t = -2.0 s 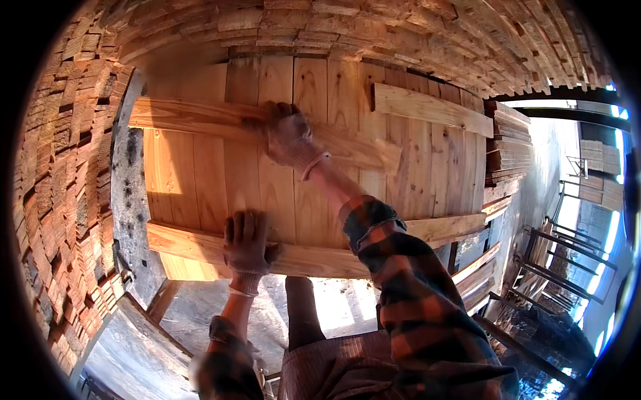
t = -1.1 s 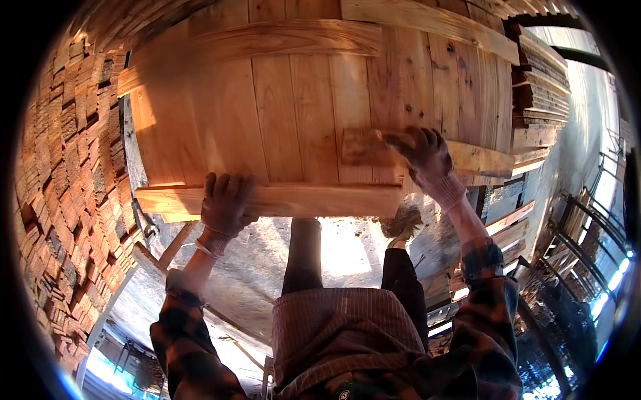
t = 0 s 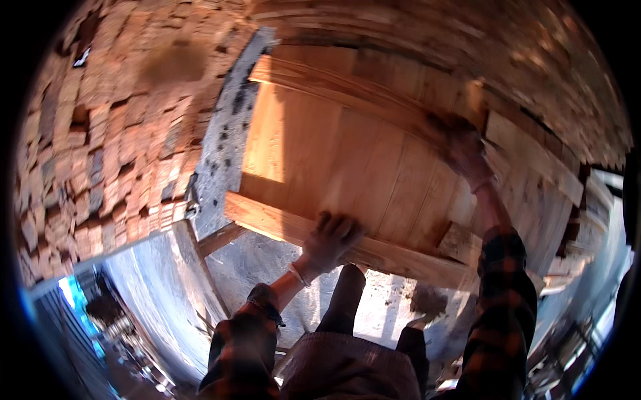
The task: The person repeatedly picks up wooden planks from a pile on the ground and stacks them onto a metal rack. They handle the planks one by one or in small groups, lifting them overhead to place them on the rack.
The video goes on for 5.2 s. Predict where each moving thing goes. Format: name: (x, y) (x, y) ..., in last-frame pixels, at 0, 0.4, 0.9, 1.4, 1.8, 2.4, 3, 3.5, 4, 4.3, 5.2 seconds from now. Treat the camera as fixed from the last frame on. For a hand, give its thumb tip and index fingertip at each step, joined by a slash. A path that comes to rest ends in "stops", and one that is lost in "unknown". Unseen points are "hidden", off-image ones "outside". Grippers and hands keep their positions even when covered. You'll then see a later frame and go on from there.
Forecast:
long orange-grained plank: (366, 98) (399, 104) (384, 98) stops
long orange plank: (343, 248) (340, 234) (391, 252) stops
thick bundle of rough planks: hidden (580, 224) (580, 224) (580, 224) (580, 224) (572, 236) (570, 256) (557, 277) (538, 313) (524, 288) (377, 165)
left hand: (350, 246)/(358, 229) (343, 257)/(338, 209) (443, 329)/(456, 312) (558, 294)/(559, 268) (581, 213)/(576, 188) (572, 220)/(574, 206) (553, 272)/(551, 263) (556, 294)/(556, 278) (537, 337)/(540, 315) (512, 337)/(516, 302) (286, 177)/(260, 150)
right hand: (440, 142)/(431, 116) (429, 163)/(438, 132) (463, 350)/(468, 347) (508, 344)/(510, 336) (566, 271)/(564, 266) (567, 252)/(557, 255) (564, 287)/(559, 284) (549, 316)/(548, 305) (550, 334)/(548, 323) (544, 318)/(538, 307) (430, 197)/(476, 167)

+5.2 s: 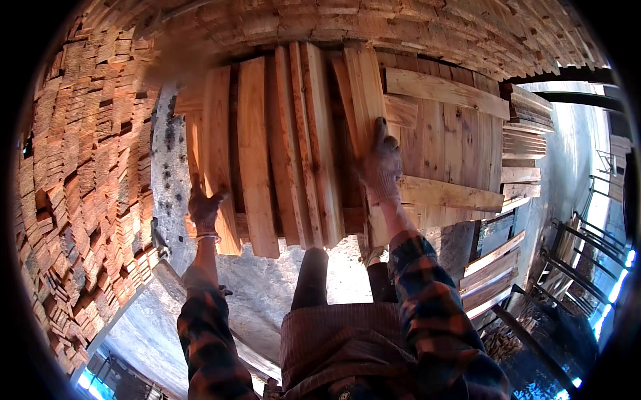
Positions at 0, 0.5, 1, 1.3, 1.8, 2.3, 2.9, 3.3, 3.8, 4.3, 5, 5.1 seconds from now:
thick bundle of rough planks: (301, 150) (320, 152) (309, 151) (298, 154) (289, 153) (293, 156) (304, 154) (324, 144) (335, 142) (455, 145) stops
left hand: (228, 189)/(198, 173) (277, 178)/(264, 153) (292, 173)/(272, 158) (288, 181)/(283, 170) (186, 193)/(182, 180) (195, 172)/(194, 167) (187, 167)/(188, 164) (178, 162)/(177, 158) (199, 133)/(193, 124) (516, 180)/(512, 155) (503, 183)/(495, 166) (507, 187)/(499, 174)
right hand: (355, 161)/(388, 121) (401, 158)/(428, 129) (402, 155)/(425, 131) (326, 162)/(354, 126) (387, 163)/(387, 137) (441, 158)/(440, 152) (397, 161)/(413, 145) (414, 155)/(438, 136) (399, 149)/(417, 131) (512, 203)/(515, 205) (502, 212)/(494, 209) (501, 209)/(493, 207)

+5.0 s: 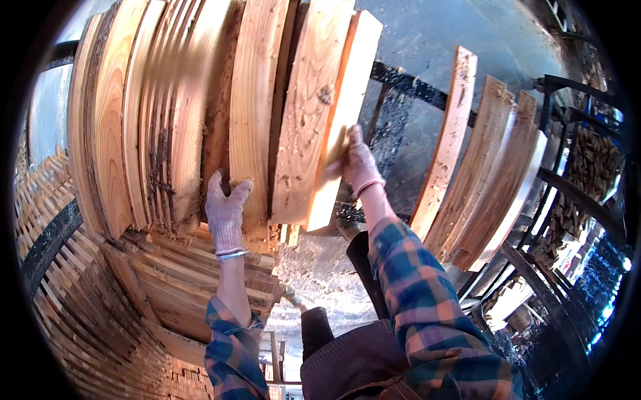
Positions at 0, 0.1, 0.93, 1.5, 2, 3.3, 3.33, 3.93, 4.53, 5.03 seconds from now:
bundle of mixed wide planks: (295, 115) (297, 119) (355, 181) (193, 328) (196, 327) (206, 305) (206, 305) (207, 299) (202, 309) (219, 264)
plank with dark bark edge: hidden hidden hidden hidden hidden (210, 367) (210, 367) (210, 367) (208, 357) (209, 352)
left hand: (248, 182)/(224, 174) (253, 185)/(236, 173) (355, 295)/(302, 252) (250, 377)/(223, 353) (217, 348)/(209, 337) (219, 335)/(207, 336) (220, 336)/(208, 335) (215, 337)/(199, 335) (216, 349)/(205, 358) (221, 345)/(209, 356)
right hand: (353, 128)/(341, 135) (343, 131)/(336, 137) (390, 228)/(381, 219) (231, 346)/(227, 327) (195, 333)/(172, 322) (201, 281)/(174, 255) (199, 280)/(173, 255) (202, 285)/(190, 263) (202, 325)/(172, 303) (183, 247)/(184, 233)

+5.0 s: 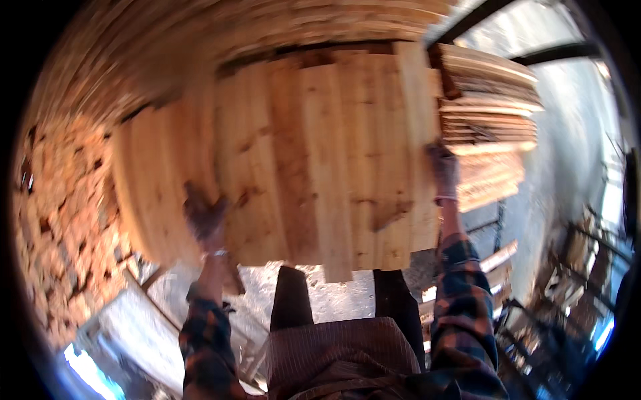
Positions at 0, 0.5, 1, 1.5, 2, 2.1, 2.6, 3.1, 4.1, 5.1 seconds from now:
bundle of mixed wide planks: (351, 165) (349, 149) stops
plank with dark bark edge: (205, 185) (258, 230) (310, 235) (344, 185) (276, 198) (269, 205) (237, 198) (148, 148) (163, 127) (163, 127)
narrow reddish plank: (210, 190) (264, 244) (296, 303) (308, 265) (253, 264) (263, 276) (205, 261) (196, 293) (162, 236) hidden
left hand: (224, 199)/(188, 187) (267, 243)/(266, 219) (276, 292)/(285, 284) (278, 263)/(279, 249) (231, 253)/(234, 247) (237, 271)/(247, 269) (190, 250)/(193, 248) (184, 291)/(193, 280) (171, 247)/(160, 236) (448, 55)/(430, 31)
right hand: (430, 146)/(430, 142) (276, 269)/(278, 224) (374, 289)/(358, 242) (396, 245)/(384, 195) (341, 249)/(324, 204) (337, 253)/(319, 205) (303, 247)/(284, 200) (184, 160)/(155, 140) (213, 243)/(200, 230) (473, 119)/(481, 109)

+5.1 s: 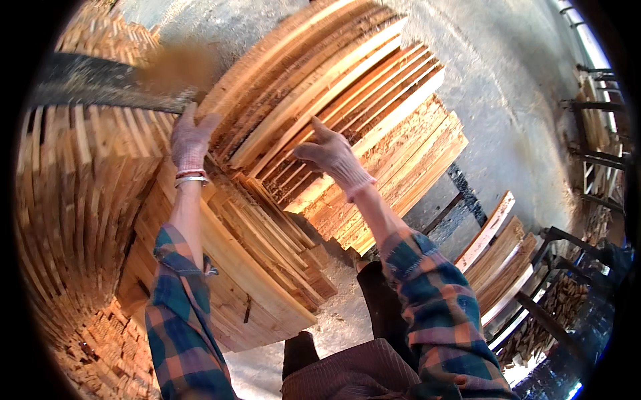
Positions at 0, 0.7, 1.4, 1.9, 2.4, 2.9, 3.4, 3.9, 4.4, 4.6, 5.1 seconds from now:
pale plank with arched grain: (265, 55) (272, 70) (319, 96) (356, 136) (437, 201) stops
bundle of smooth reddish planks: (295, 75) (295, 75) (306, 49) (306, 82) (290, 75) (370, 91) (382, 154) (229, 305) (169, 322) (171, 320) (165, 326)
left hand: (217, 115)/(192, 106) (233, 131)/(213, 111) (215, 141)/(208, 116) (230, 127)/(221, 112) (208, 118)/(216, 125) (350, 180)/(317, 144) (392, 205)/(363, 165) (263, 374)/(240, 324) (178, 341)/(177, 335) (176, 336)/(170, 332) (190, 336)/(170, 327)
right hand: (295, 153)/(315, 115) (296, 138)/(304, 132) (280, 136)/(277, 129) (322, 154)/(321, 154) (271, 117)/(292, 110) (404, 122)/(411, 110) (430, 173)/(426, 158) (257, 355)/(264, 321) (176, 329)/(177, 301) (180, 326)/(182, 302) (177, 327)/(176, 318)

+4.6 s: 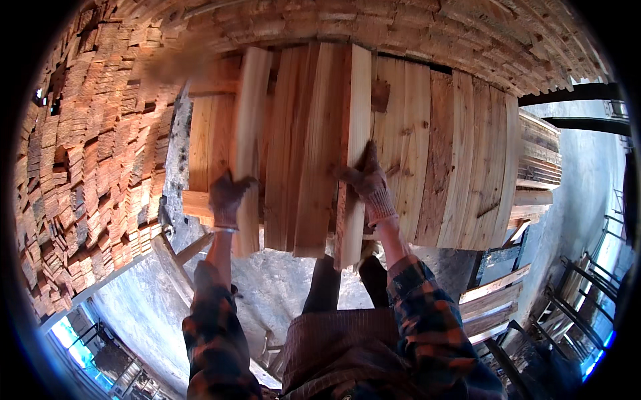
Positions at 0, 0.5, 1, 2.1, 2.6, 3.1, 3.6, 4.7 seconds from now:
bundle of smooth reddish planks: (303, 155) (298, 154) (305, 154) (253, 146) (241, 144) (275, 128) (275, 128) hidden
left hand: (251, 183)/(233, 170) (302, 196)/(283, 162) (261, 179)/(242, 159) (184, 159)/(192, 167) (179, 172)/(174, 162) (282, 104)/(285, 85) (509, 201)/(506, 177) (504, 186)/(505, 169)
right hand: (340, 173)/(360, 151) (351, 171)/(352, 160) (374, 178)/(380, 163) (308, 163)/(328, 143) (282, 155)/(306, 136) (492, 230)/(500, 225) (499, 238)/(499, 239) (507, 230)/(507, 228)

